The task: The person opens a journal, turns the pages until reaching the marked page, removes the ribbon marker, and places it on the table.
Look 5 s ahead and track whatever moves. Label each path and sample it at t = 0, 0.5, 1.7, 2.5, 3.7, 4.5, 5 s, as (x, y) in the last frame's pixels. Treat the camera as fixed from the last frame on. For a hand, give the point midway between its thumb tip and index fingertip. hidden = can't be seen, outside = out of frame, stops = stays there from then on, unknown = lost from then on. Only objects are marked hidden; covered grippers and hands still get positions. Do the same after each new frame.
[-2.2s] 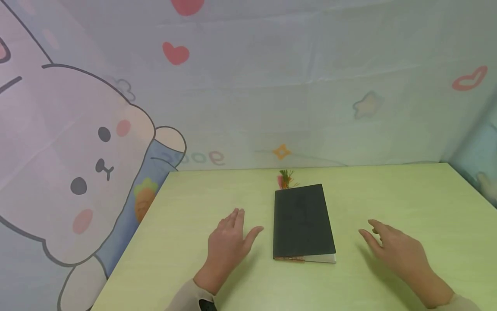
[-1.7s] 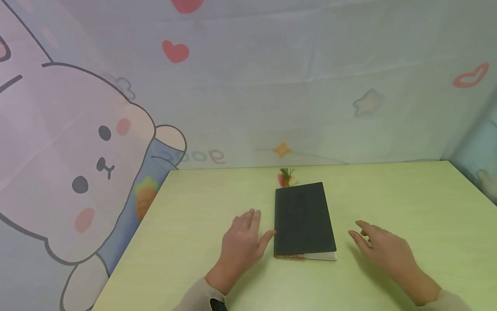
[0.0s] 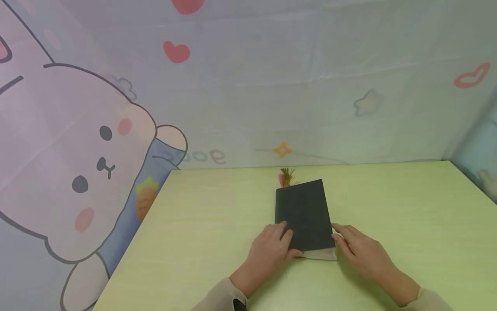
black-covered journal: (304, 219) (301, 218) (285, 218) (278, 220) stops
left hand: (291, 237) (288, 230) (251, 220) (245, 233) (249, 236) (257, 237) (265, 239)
right hand: (325, 227) (323, 233) (320, 242) (319, 244) (320, 243) (316, 239) (311, 234)

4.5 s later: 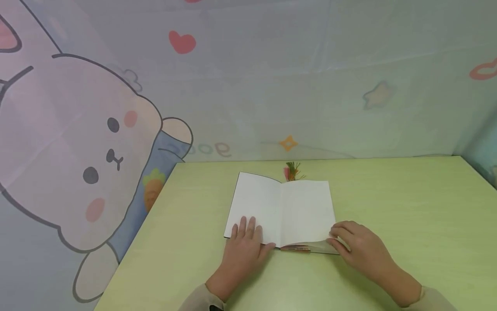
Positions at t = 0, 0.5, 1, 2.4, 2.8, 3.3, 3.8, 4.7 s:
left hand: (262, 230) (271, 232) (274, 230) (260, 216) (262, 218) (264, 223) (262, 226) unknown
right hand: (322, 233) (318, 228) (314, 226) (316, 223) (318, 226) (319, 237) (322, 239) (319, 231)

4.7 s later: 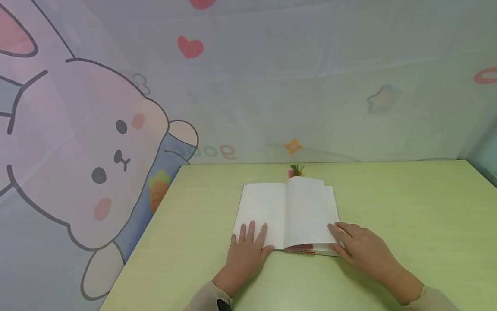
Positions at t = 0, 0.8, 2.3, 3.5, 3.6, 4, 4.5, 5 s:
red bookmark with pink tassel: (300, 247) (300, 247) (300, 247) (300, 247) (300, 247) (300, 247) (300, 247) (300, 221)
right hand: (324, 231) (317, 226) (303, 223) (307, 221) (308, 218) (309, 211) (304, 208) (305, 208)

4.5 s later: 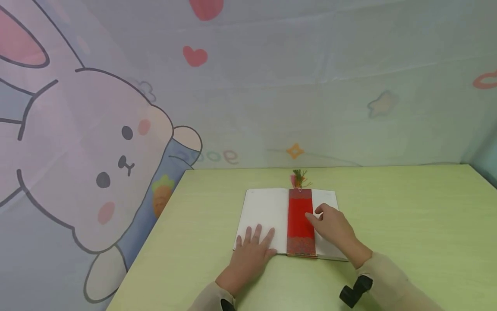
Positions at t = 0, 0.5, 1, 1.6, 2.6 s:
red bookmark with pink tassel: (301, 222) (301, 222) (300, 222) (303, 220) (315, 213)
right hand: (306, 212) (307, 212) (306, 214) (306, 211) (317, 203)

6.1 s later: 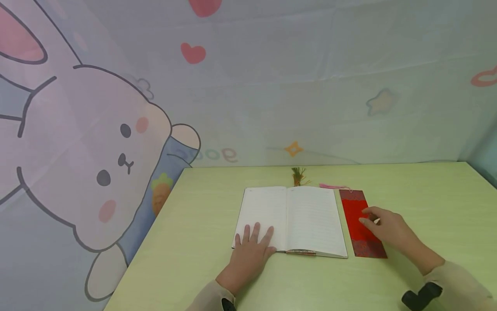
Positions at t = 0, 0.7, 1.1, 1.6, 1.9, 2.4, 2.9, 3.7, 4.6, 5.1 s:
right hand: (353, 215) (337, 231) (330, 240) (327, 244) (328, 240) (327, 239) (323, 238) (317, 233) (308, 223) (310, 219)

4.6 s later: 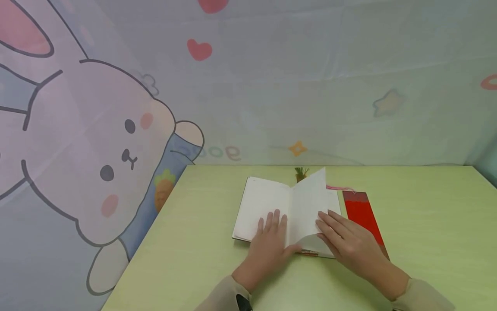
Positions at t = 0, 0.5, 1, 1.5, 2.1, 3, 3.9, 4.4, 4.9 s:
left hand: (288, 225) (282, 218) (267, 214) (271, 221) (269, 227) (268, 231) (271, 229) stops
right hand: (312, 225) (313, 221) (317, 221) (318, 228) (324, 242) (327, 245) (327, 243) (320, 235) (320, 226)

